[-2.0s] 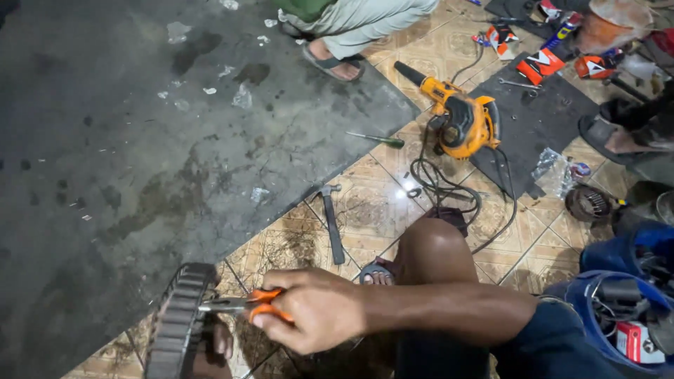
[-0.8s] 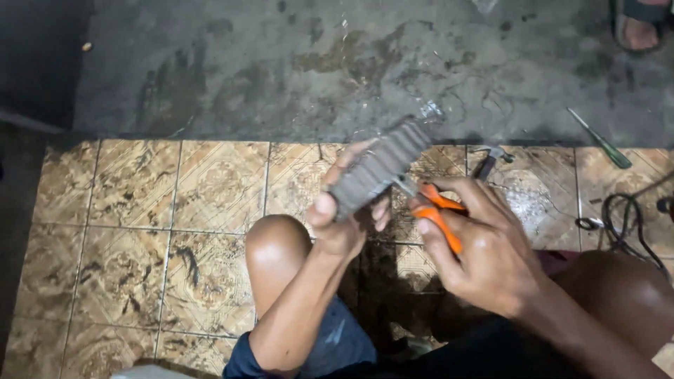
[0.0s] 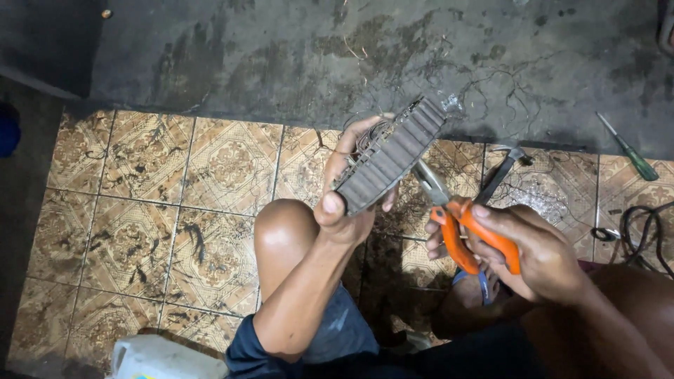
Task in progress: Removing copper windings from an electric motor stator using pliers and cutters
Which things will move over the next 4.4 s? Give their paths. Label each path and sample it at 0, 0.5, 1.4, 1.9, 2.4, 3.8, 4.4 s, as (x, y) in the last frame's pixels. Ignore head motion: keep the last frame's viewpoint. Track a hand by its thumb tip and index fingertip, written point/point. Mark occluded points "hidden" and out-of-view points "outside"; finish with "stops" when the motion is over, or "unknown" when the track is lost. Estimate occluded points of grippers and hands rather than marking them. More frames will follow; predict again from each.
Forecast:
grey slotted stator ring: (388, 156) (393, 160) (423, 171) (434, 183) (434, 183) (428, 186) (433, 189)
orange-handled needle-nose pliers: (451, 208) (444, 201) (463, 219) (448, 213) (436, 217) (447, 216) (446, 214)
left hand: (335, 204)/(382, 115) (354, 213)/(379, 117) (436, 238)/(372, 123) (445, 249)/(390, 126) (435, 253)/(394, 122) (433, 255)/(387, 130) (434, 255)/(390, 129)
right hand: (487, 212)/(441, 216) (477, 200)/(440, 202) (501, 253)/(493, 220) (500, 230)/(469, 218) (490, 230)/(478, 236) (501, 224)/(471, 224) (490, 219)/(450, 226)

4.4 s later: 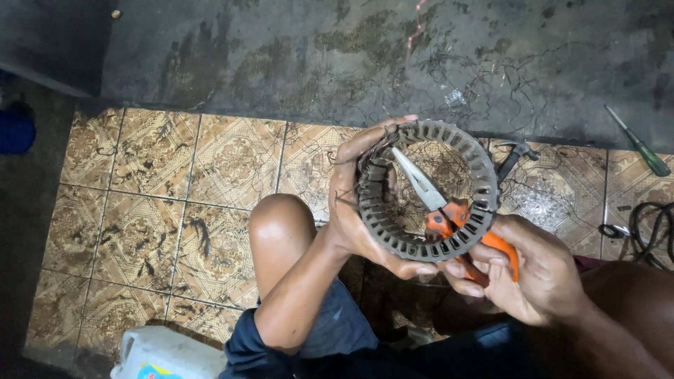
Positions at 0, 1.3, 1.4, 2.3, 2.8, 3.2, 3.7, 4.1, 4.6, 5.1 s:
grey slotted stator ring: (428, 189) (380, 156) (381, 153) (378, 151) (379, 155) (380, 149) (381, 149) (382, 151) (389, 153) (379, 151)
orange-handled needle-nose pliers: (445, 215) (423, 195) (423, 194) (411, 192) (423, 189) (424, 179) (421, 184) (420, 191) (427, 182) (420, 181)
left hand: (429, 257)/(384, 127) (321, 208)/(377, 119) (331, 215)/(378, 120) (346, 213)/(380, 122) (342, 217)/(378, 122) (352, 207)/(366, 116) (352, 199)/(372, 121) (342, 206)/(375, 122) (356, 209)/(375, 121) (349, 202)/(359, 124)
right hand: (491, 221)/(449, 228) (449, 201)/(415, 201) (446, 198)/(413, 205) (428, 213)/(406, 209) (456, 192)/(421, 191) (427, 195)/(429, 193) (435, 203)/(406, 196) (453, 192)/(408, 188) (437, 198)/(425, 202) (433, 202)/(414, 205)

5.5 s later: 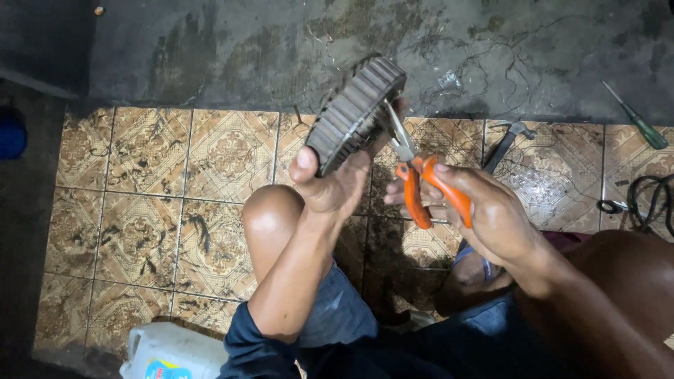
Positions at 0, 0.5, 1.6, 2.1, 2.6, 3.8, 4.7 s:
grey slotted stator ring: (355, 116) (373, 129) (367, 126) (365, 119) (368, 125) (362, 121) (371, 128)
left hand: (310, 158)/(354, 105) (332, 178)/(361, 98) (328, 174)/(352, 98) (326, 170)/(338, 107) (331, 171)/(340, 114) (327, 168)/(339, 101) (345, 174)/(345, 109)
right hand: (442, 170)/(400, 169) (447, 166)/(412, 173) (436, 161)/(402, 168) (414, 168)/(423, 158) (427, 176)/(394, 176) (410, 167)/(417, 155) (430, 175)/(424, 180)

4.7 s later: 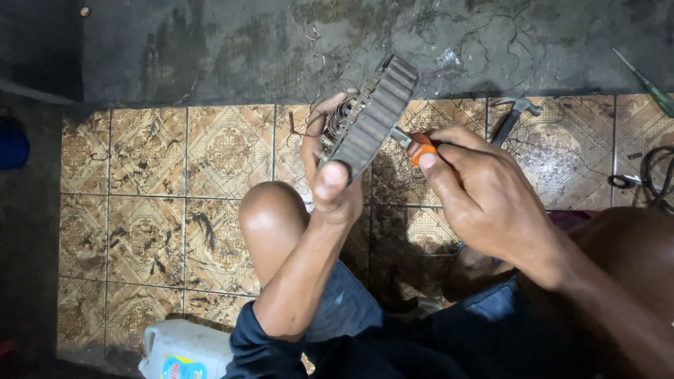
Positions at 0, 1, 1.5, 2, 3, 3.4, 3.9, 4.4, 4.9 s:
grey slotted stator ring: (369, 119) (380, 123) (358, 120) (348, 113) (360, 130) (361, 129) (358, 121) (359, 130) (404, 131)
orange-handled needle-nose pliers: (417, 147) (426, 154) (421, 169) (410, 172) (410, 165) (406, 162) (407, 150) (410, 163) (398, 153)
left hand: (343, 170)/(340, 99) (356, 176)/(353, 98) (304, 158)/(357, 92) (292, 162)/(346, 102) (315, 191)/(348, 92) (323, 191)/(337, 103) (316, 176)/(329, 108) (315, 188)/(354, 97) (383, 175)/(377, 104)
right hand: (433, 166)/(427, 171) (434, 172)/(423, 164) (432, 181)/(421, 199) (436, 177)/(393, 181) (443, 157)/(397, 173) (423, 164)/(402, 186) (411, 168)/(410, 172) (436, 156)/(413, 178) (403, 170)/(418, 166)

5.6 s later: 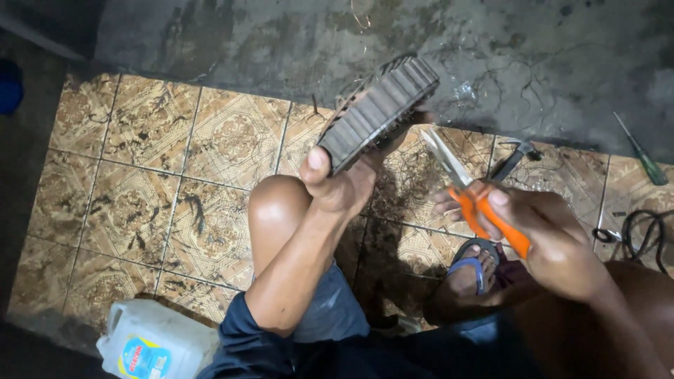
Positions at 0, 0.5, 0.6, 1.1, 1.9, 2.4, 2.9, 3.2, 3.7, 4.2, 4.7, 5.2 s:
grey slotted stator ring: (377, 115) (401, 130) (409, 130) (369, 108) (393, 119) (365, 105) (372, 110) (370, 122) (415, 156) (422, 157) (396, 140) (434, 187)
orange-handled needle-nose pliers: (470, 193) (446, 182) (445, 178) (448, 194) (459, 195) (445, 212) (458, 206) (457, 207) (443, 197) (430, 197) (428, 182) (432, 196)
left hand: (324, 169)/(367, 97) (360, 176)/(381, 99) (367, 177)/(380, 104) (303, 134)/(372, 72) (342, 166)/(388, 99) (301, 149)/(367, 85) (311, 154)/(381, 79) (312, 170)/(383, 87) (358, 203)/(409, 105) (364, 195)/(408, 107) (316, 160)/(398, 104) (398, 251)/(407, 112)
right hand: (496, 200)/(462, 210) (448, 201)/(442, 192) (444, 197)/(442, 185) (456, 209)/(441, 208) (456, 209)/(452, 208) (459, 231)/(445, 238) (487, 211)/(453, 209) (492, 217)/(453, 205) (481, 194)/(425, 203) (442, 199)/(419, 221) (454, 178)/(465, 217) (460, 224)/(439, 179)

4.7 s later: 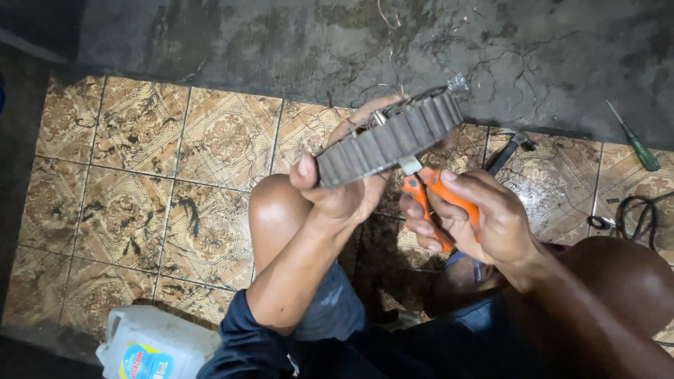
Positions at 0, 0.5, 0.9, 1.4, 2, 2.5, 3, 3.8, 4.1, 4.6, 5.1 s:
grey slotted stator ring: (388, 138) (428, 188) (442, 206) (435, 214) (448, 224) (432, 201) (432, 216) (369, 153) (395, 161) (408, 154) (390, 146)
orange-handled needle-nose pliers: (421, 181) (425, 194) (464, 215) (473, 218) (480, 226) (440, 207) (470, 236) (466, 213) (461, 200) (457, 200) (450, 197)
left hand: (304, 160)/(390, 100) (391, 254)/(399, 109) (422, 283)/(400, 122) (394, 292)/(401, 123) (404, 299)/(423, 129) (384, 262)/(413, 121) (374, 276)/(409, 127) (303, 212)/(363, 94) (337, 230)/(367, 100) (359, 221)/(375, 103) (329, 205)/(359, 116)
right hand: (447, 176)/(459, 216) (454, 223)/(432, 177) (485, 237)/(472, 200) (500, 257)/(480, 243) (503, 286)/(486, 236) (480, 253)/(461, 210) (508, 270)/(483, 261) (488, 235)/(454, 219) (464, 226)/(463, 210) (456, 215)/(470, 205) (460, 221)/(449, 216)

